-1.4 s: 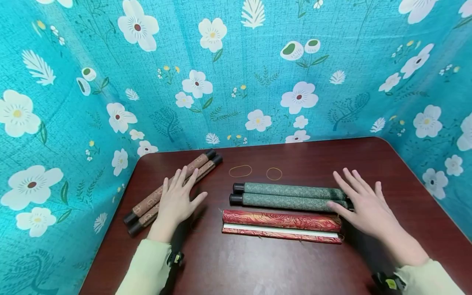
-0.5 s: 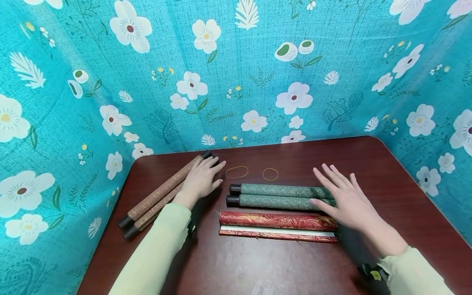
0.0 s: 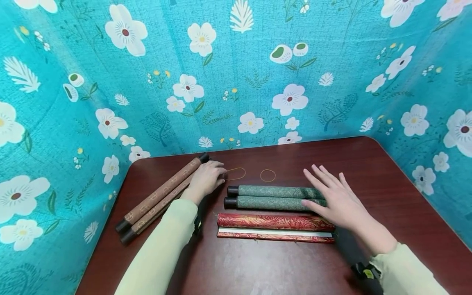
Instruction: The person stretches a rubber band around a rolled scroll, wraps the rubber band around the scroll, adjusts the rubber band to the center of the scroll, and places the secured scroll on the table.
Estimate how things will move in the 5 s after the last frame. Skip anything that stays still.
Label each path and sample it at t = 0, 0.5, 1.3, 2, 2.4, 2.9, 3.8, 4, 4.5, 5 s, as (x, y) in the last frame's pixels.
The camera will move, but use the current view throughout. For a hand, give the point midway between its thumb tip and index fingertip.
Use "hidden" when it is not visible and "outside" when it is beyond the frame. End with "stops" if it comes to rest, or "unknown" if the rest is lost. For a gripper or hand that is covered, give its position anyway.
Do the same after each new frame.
yellow rubber band: (235, 174) (235, 174) (235, 174) (234, 173) (230, 169) (235, 167) (244, 172) stops
left hand: (229, 177) (230, 181) (232, 178) (228, 175) (230, 166) (235, 158) (244, 163) (242, 164) (246, 171) (250, 179)
right hand: (307, 187) (302, 188) (298, 188) (294, 185) (283, 180) (266, 167) (254, 170) stops

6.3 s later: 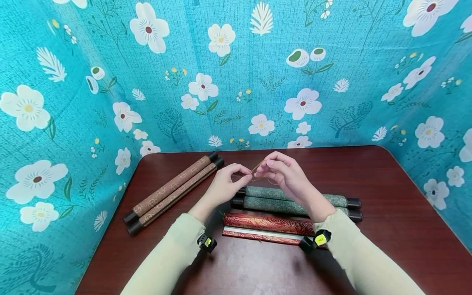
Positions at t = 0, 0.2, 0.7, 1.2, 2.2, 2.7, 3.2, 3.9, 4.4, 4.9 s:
brown patterned scroll: (176, 193) (176, 193) (176, 193) (176, 193) (176, 193) (176, 193) (178, 190) (179, 188) (186, 181) (198, 171)
yellow rubber band: (257, 169) (255, 169) (252, 172) (256, 177) (263, 176) (266, 175) (269, 177) (269, 178) (273, 178) (281, 172)
left hand: (256, 176) (258, 176) (253, 164) (256, 162) (231, 162) (196, 174) (190, 181) (190, 183) (197, 176) (212, 170)
right hand: (269, 163) (266, 161) (258, 176) (255, 182) (259, 171) (262, 172) (263, 173) (265, 175) (268, 174) (278, 168)

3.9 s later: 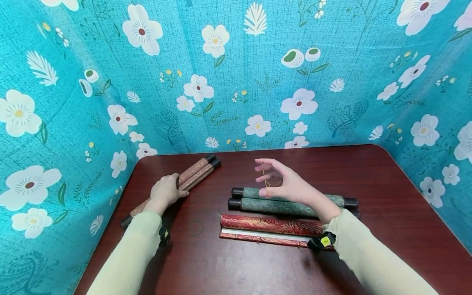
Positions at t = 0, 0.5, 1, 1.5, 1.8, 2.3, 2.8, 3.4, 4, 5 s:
brown patterned scroll: (173, 191) (180, 185) (191, 174) (201, 169) (206, 168) (207, 168) (208, 168) (211, 170) (214, 170) (218, 169)
yellow rubber band: (265, 179) (269, 179) (277, 173) (285, 164) (284, 163) (278, 160) (274, 160) (272, 164) (273, 159) (270, 160)
left hand: (187, 185) (194, 178) (208, 172) (221, 165) (225, 165) (228, 165) (231, 166) (232, 169) (234, 169) (236, 166)
right hand: (261, 176) (264, 175) (274, 169) (283, 161) (282, 160) (276, 157) (272, 159) (268, 164) (277, 156) (272, 168)

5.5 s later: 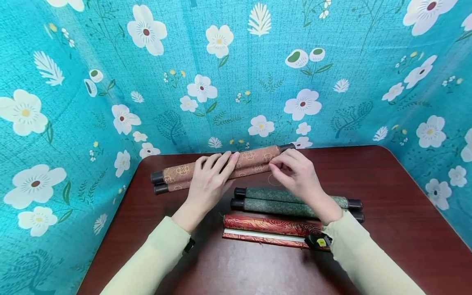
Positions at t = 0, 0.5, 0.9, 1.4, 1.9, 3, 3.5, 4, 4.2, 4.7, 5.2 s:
brown patterned scroll: (223, 169) (224, 168) (222, 161) (222, 157) (219, 158) (219, 168) (222, 171) (225, 171) (226, 171) (227, 172) (229, 173)
yellow rubber band: (270, 160) (269, 161) (267, 162) (265, 163) (256, 161) (265, 157) (271, 147) (277, 143) (279, 143) (278, 146) (279, 149)
left hand: (241, 166) (241, 166) (237, 159) (236, 153) (232, 154) (234, 164) (237, 166) (240, 166) (240, 167) stops
right hand: (275, 166) (275, 168) (270, 178) (258, 178) (267, 169) (272, 163) (273, 151) (278, 148) (279, 148) (283, 150) (284, 152)

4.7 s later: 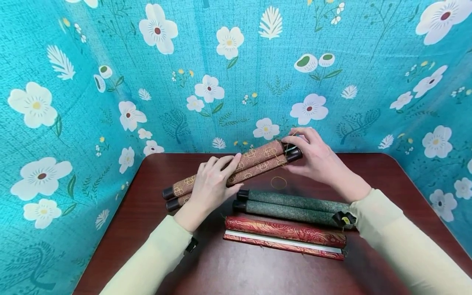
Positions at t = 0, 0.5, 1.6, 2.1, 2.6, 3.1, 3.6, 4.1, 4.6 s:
yellow rubber band: (285, 149) (285, 153) (281, 163) (284, 164) (284, 161) (283, 162) (284, 162) (283, 164) (285, 166)
right hand: (289, 153) (290, 156) (283, 164) (282, 166) (285, 161) (286, 163) (285, 163) (282, 164) (287, 166)

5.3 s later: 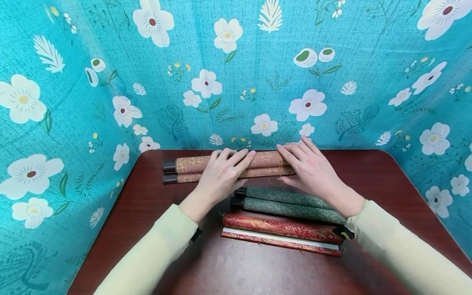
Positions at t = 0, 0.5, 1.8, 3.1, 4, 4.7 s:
brown patterned scroll: (235, 166) (237, 166) (250, 158) (249, 157) (251, 160) (251, 162)
yellow rubber band: (282, 163) (282, 164) (297, 156) (295, 156) (297, 159) (297, 161)
left hand: (255, 166) (257, 166) (244, 162) (246, 160) (246, 163) (248, 165)
right hand: (282, 163) (280, 164) (298, 156) (295, 154) (298, 158) (300, 160)

